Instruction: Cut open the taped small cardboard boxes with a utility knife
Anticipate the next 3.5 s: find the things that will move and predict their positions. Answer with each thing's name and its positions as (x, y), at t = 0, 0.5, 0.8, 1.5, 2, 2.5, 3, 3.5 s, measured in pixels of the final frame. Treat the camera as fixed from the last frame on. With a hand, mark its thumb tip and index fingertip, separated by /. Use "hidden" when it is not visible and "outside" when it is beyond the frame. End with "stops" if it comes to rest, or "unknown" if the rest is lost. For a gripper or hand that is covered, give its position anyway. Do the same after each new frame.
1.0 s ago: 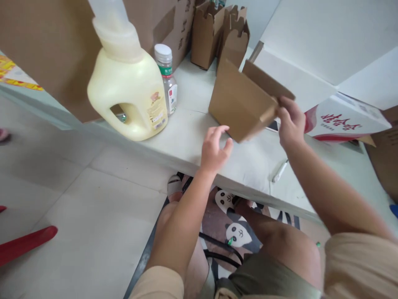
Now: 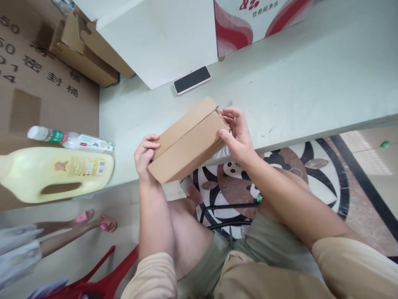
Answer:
small brown cardboard box: (188, 141) (193, 142) (160, 138) (171, 133) (177, 131) (176, 133) (163, 136) (167, 134)
white utility knife: (231, 121) (231, 121) (231, 121) (231, 121) (231, 122) (245, 134) (214, 161) (250, 151)
left hand: (151, 149)/(158, 151) (196, 177)/(179, 140) (146, 162)/(131, 138) (168, 160)/(179, 140) (167, 161)/(177, 140) (169, 162)/(179, 142) (171, 164)/(179, 142) (163, 164)/(170, 144)
right hand: (219, 131)/(220, 113) (217, 126)/(210, 121) (201, 140)/(197, 136) (204, 135)/(195, 131) (226, 134)/(229, 117) (228, 119)/(230, 124) (195, 154)/(197, 154) (235, 140)/(227, 138)

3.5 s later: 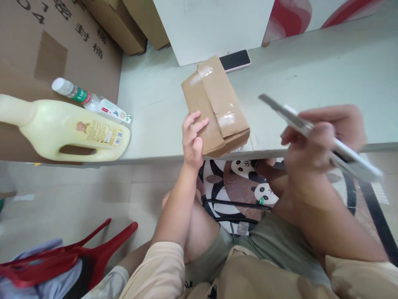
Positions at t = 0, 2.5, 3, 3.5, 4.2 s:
small brown cardboard box: (216, 106) (215, 127) (208, 140) (216, 147) (220, 113)
left hand: (197, 141)/(207, 122) (178, 117)/(177, 124) unknown
right hand: (306, 123)/(289, 121) (302, 99)/(280, 117) (268, 114)/(265, 107) (271, 105)/(263, 111) (281, 124)/(276, 117)

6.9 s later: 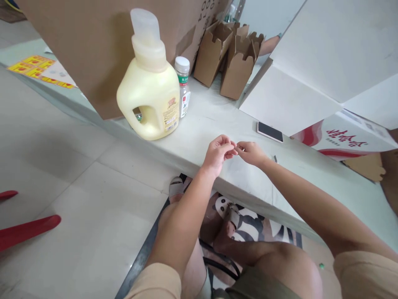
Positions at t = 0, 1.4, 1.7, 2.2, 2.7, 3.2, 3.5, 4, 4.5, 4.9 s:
small brown cardboard box: (239, 70) (274, 157) (265, 168) (241, 169) (242, 171) (234, 166) (231, 164) (229, 163) (229, 164) (229, 148)
left hand: (235, 146)/(228, 146) (269, 154)/(265, 139) (264, 148)/(257, 131) (276, 153)/(259, 148) (274, 154)/(268, 151) (270, 154)/(266, 148) (269, 154)/(268, 148) (260, 152)/(266, 147) (262, 152)/(263, 147) (255, 140)/(252, 134)
right hand: (236, 150)/(234, 154) (320, 181)/(320, 171) (327, 201)/(313, 192) (320, 194)/(325, 183) (331, 208)/(313, 195) (389, 223)/(386, 225) (384, 226)/(391, 226) (391, 226)/(382, 223) (391, 225)/(375, 210) (304, 197)/(300, 180)

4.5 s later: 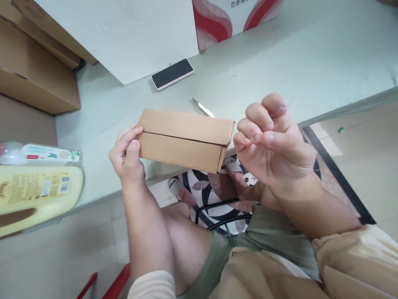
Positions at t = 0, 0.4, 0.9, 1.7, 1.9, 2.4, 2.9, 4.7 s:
small brown cardboard box: (185, 140) (169, 127) (186, 105) (170, 131) (172, 128) (180, 124) (208, 125) (202, 125)
white utility knife: (204, 109) (204, 109) (204, 109) (204, 109) (206, 116) (229, 103) (202, 123) (280, 101)
left hand: (137, 141)/(140, 130) (111, 142)/(113, 131) (167, 146)/(180, 154) (156, 147)/(166, 131) (158, 147)/(169, 130) (168, 143)/(179, 127) (217, 154)/(217, 132) (198, 153)/(193, 134)
right hand: (255, 138)/(249, 118) (223, 137)/(213, 119) (210, 166)/(192, 134) (215, 140)/(212, 129) (215, 137)/(216, 135) (230, 112)/(228, 107) (215, 131)/(208, 112) (346, 96)/(283, 101)

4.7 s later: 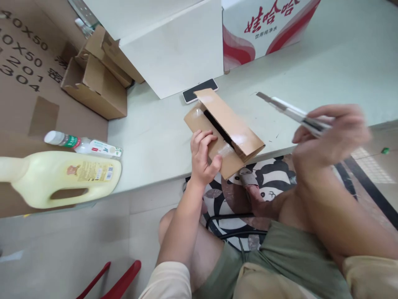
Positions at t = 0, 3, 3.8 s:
small brown cardboard box: (224, 133) (233, 132) outside
white utility knife: (297, 115) hidden (239, 123)
left hand: (220, 155)/(217, 139) (176, 142)/(184, 138) (201, 145)/(204, 144)
right hand: (360, 114)/(302, 115) (290, 137)/(286, 130) (300, 93)/(303, 93)

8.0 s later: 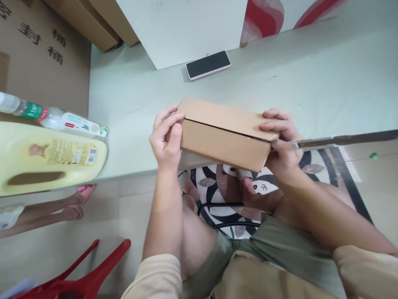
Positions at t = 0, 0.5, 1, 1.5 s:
small brown cardboard box: (225, 133) (223, 131) (194, 88) (235, 105)
white utility knife: (330, 142) (332, 134) (283, 142) (325, 138)
left hand: (178, 126)/(184, 116) (174, 121)/(178, 115) (177, 118)/(181, 124) (213, 134)/(210, 150)
right hand: (271, 141)/(260, 130) (281, 133)/(265, 115) (260, 149)/(245, 111) (277, 144)/(258, 122)

